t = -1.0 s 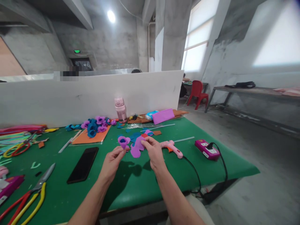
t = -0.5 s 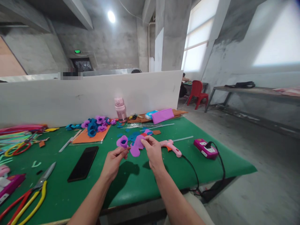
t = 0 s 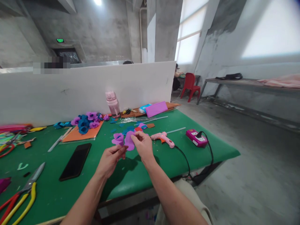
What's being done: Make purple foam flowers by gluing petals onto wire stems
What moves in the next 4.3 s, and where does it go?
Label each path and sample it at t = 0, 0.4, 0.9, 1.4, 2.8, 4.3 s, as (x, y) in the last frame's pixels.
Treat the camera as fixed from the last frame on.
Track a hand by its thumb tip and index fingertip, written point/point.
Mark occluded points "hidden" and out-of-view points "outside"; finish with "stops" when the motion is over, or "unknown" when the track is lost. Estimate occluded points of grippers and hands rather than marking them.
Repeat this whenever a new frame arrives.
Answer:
purple foam flower on wire stem: (118, 139) (122, 140) (123, 140) (124, 140) (123, 141) (125, 139)
left hand: (126, 149)/(127, 151) (128, 150)/(130, 151) (129, 150)/(130, 156) (130, 150)/(131, 155) (129, 150)/(130, 157) (126, 149)/(129, 154)
right hand: (132, 136)/(132, 139) (132, 136)/(131, 140) (132, 137)/(130, 141) (131, 137)/(131, 142) (130, 138)/(131, 142) (128, 146)/(124, 141)

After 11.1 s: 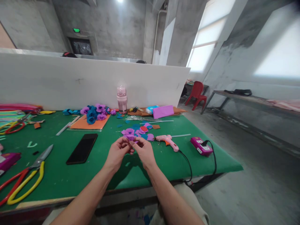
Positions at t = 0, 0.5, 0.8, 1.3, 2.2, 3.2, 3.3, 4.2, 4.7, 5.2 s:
purple foam flower on wire stem: (130, 134) (125, 134) (124, 135) (124, 136) (118, 137) stops
pink hot glue gun: (168, 141) (168, 141) (168, 141) (168, 140) (150, 138) (139, 140) stops
left hand: (133, 144)/(129, 143) (131, 143)/(130, 140) (130, 144)/(130, 143) (128, 145)/(125, 143) (122, 144)/(120, 143) stops
right hand: (131, 141)/(131, 140) (133, 142)/(130, 140) (131, 148)/(127, 142) (174, 141)/(176, 144) (150, 141)/(145, 141) (139, 148)/(137, 151) stops

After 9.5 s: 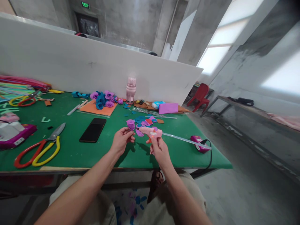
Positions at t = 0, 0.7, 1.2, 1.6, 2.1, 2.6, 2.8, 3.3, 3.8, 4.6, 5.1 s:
purple foam flower on wire stem: (131, 125) (131, 125) (131, 124) (130, 125) (131, 125) (131, 124) (131, 124) (129, 123) (127, 122) (135, 122) (138, 121)
pink hot glue gun: (153, 133) (152, 132) (151, 132) (152, 132) (151, 132) (148, 134) (149, 133) (154, 133) (170, 130) (173, 133) (173, 133)
left hand: (134, 132)/(131, 130) (135, 132)/(132, 130) (135, 132)/(132, 131) (135, 132)/(132, 131) (136, 132)/(132, 131) (136, 133)/(133, 131) (136, 132)/(133, 131) (134, 131)/(132, 129) (127, 125)/(127, 125) (139, 131)/(137, 131) (142, 130)/(140, 131)
right hand: (153, 138)/(150, 138) (152, 137)/(150, 138) (152, 137)/(148, 138) (152, 137)/(149, 138) (151, 137)/(148, 137) (147, 140)/(144, 141) (148, 139)/(145, 141) (155, 137)/(151, 138) (167, 132)/(167, 134) (142, 125)/(138, 127) (138, 130)/(138, 126)

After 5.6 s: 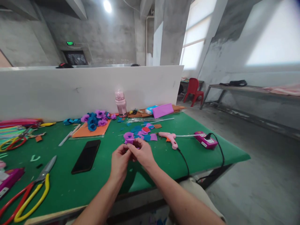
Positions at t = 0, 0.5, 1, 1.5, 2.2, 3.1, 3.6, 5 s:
purple foam flower on wire stem: (129, 138) (125, 137) (125, 137) (137, 132) (131, 138) (141, 131) (135, 133) (119, 138)
left hand: (135, 148)/(133, 151) (130, 145)/(128, 146) (130, 145)/(130, 145) (130, 144)/(130, 146) (131, 145)/(130, 142) (128, 155)/(127, 153) (121, 146)/(123, 144) (127, 145)/(126, 146)
right hand: (128, 144)/(129, 146) (137, 138)/(137, 140) (134, 140)/(134, 145) (137, 139)/(139, 144) (134, 147)/(132, 150) (141, 139)/(140, 140) (136, 142)/(136, 144) (134, 143)/(134, 145)

